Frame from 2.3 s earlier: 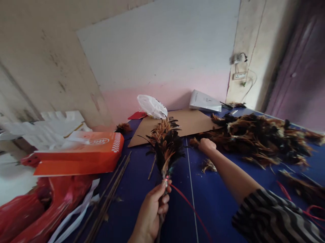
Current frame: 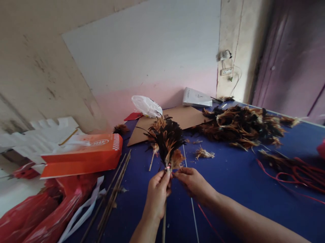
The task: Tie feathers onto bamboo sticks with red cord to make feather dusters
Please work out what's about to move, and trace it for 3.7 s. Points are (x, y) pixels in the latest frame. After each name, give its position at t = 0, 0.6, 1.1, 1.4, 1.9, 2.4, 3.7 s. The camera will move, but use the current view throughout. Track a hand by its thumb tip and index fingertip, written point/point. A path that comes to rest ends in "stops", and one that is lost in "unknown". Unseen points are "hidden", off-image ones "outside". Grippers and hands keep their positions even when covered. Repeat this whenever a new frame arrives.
feather duster on bamboo stick: (168, 148) (205, 159) (183, 152) (159, 140) (170, 147) (173, 142) (171, 136)
small tuft of brown feathers: (176, 159) (181, 157) (176, 182) (162, 154) (170, 164) (174, 157) (158, 160)
red cord: (203, 213) (213, 191) (222, 172) (228, 196) (242, 215) (264, 210) (242, 188)
left hand: (172, 170)/(174, 177) (171, 186)/(180, 180) (148, 198)/(153, 189) (156, 172)/(155, 177) (165, 177)/(165, 187) (169, 174)/(171, 175) (150, 180)/(154, 192)
right hand: (174, 172)/(175, 176) (184, 187)/(186, 193) (176, 201)/(173, 208) (176, 204)/(175, 215) (178, 209)/(185, 227) (187, 180)/(182, 192) (203, 164)/(203, 168)

